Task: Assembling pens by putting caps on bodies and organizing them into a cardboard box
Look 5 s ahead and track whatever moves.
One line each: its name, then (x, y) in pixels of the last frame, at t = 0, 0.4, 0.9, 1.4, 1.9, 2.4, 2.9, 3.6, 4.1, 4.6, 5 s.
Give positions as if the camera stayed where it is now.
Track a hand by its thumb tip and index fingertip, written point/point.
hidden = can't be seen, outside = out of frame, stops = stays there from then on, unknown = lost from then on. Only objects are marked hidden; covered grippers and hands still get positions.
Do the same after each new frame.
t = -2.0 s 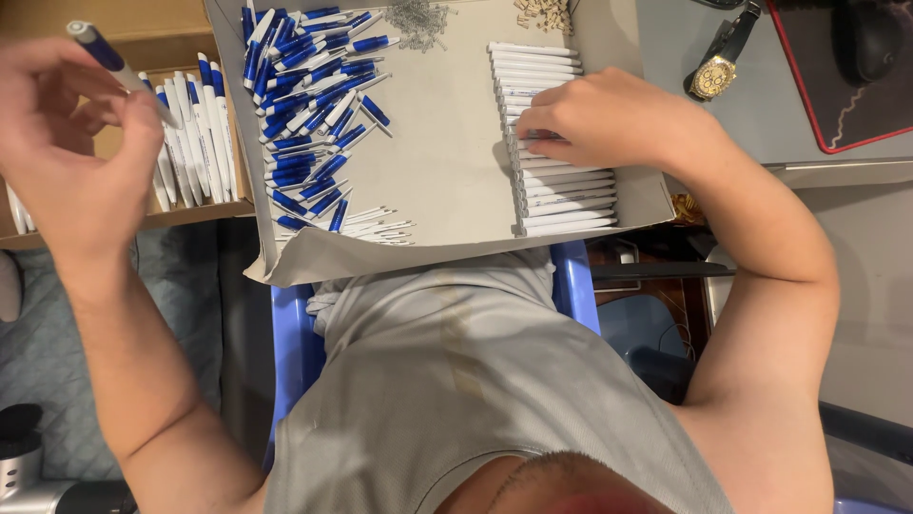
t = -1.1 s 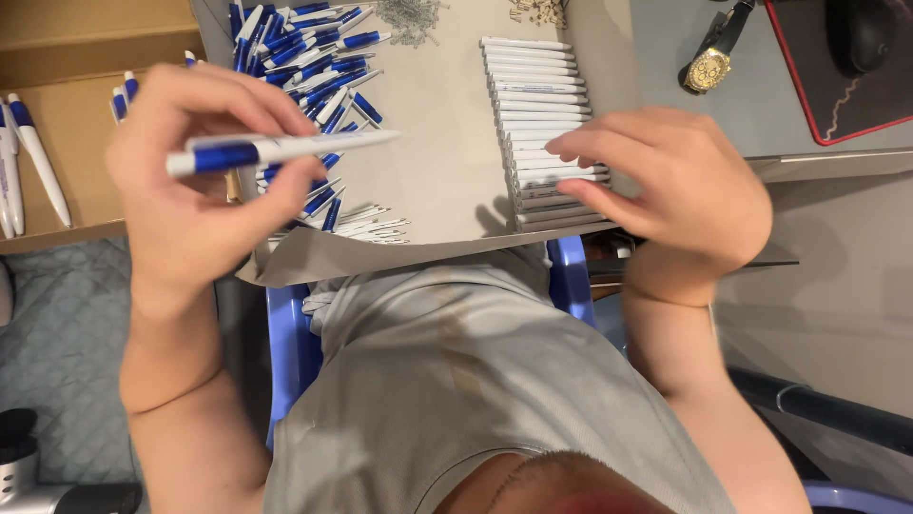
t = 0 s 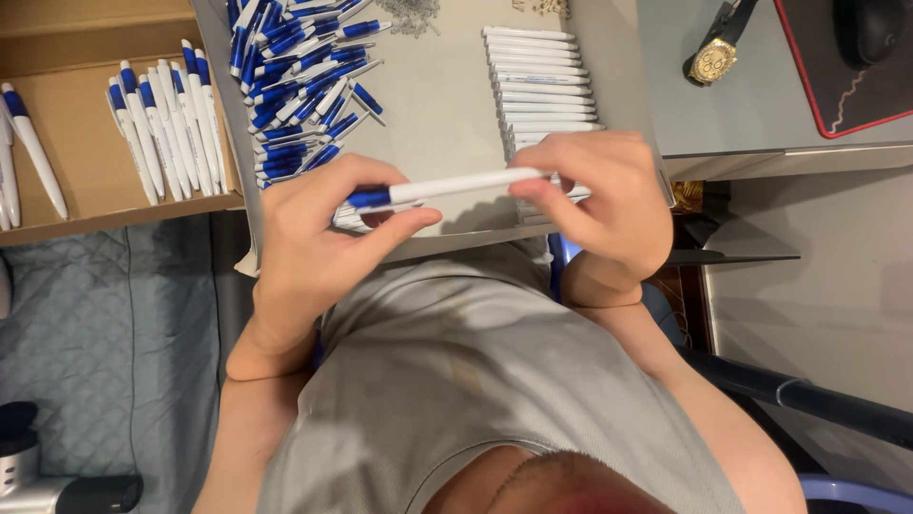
white pen with blue cap: (445, 187) (470, 169) stops
left hand: (437, 210)/(403, 199) (412, 185)/(408, 162) (416, 180)/(422, 163) (412, 181)/(424, 162) (413, 184)/(425, 169) (413, 186)/(428, 173) (410, 181)/(425, 180) (409, 179)/(418, 194) (400, 172)/(417, 192) (419, 180)/(415, 147) (424, 181)/(424, 165)
right hand: (517, 173)/(519, 182) (554, 150)/(548, 178) (556, 142)/(557, 181) (558, 145)/(562, 176) (553, 145)/(565, 174) (554, 145)/(565, 177) (551, 148)/(558, 174) (550, 145)/(538, 160) (543, 147)/(542, 155) (563, 141)/(550, 176) (560, 142)/(548, 178)

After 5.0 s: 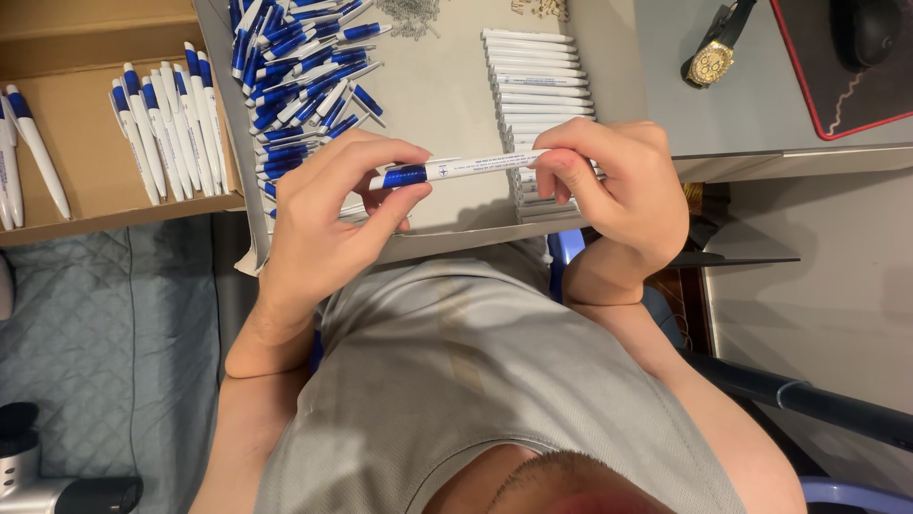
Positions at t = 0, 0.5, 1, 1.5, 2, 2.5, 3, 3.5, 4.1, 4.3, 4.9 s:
left hand: (423, 180)/(423, 164) (423, 181)/(423, 171) (423, 182)/(420, 182) (420, 190)/(419, 158) (409, 177)/(411, 148) (420, 182)/(416, 169) (418, 183)/(412, 181) (412, 178)/(424, 181) (415, 179)/(415, 163) (420, 182)/(416, 164) (415, 179)/(415, 179)
right hand: (558, 142)/(547, 178) (542, 147)/(538, 163) (529, 157)/(537, 157) (542, 149)/(538, 157) (561, 143)/(546, 175) (559, 142)/(544, 171) (544, 149)/(541, 159) (538, 153)/(538, 159) (559, 145)/(549, 179) (556, 147)/(546, 173) (537, 154)/(538, 159)

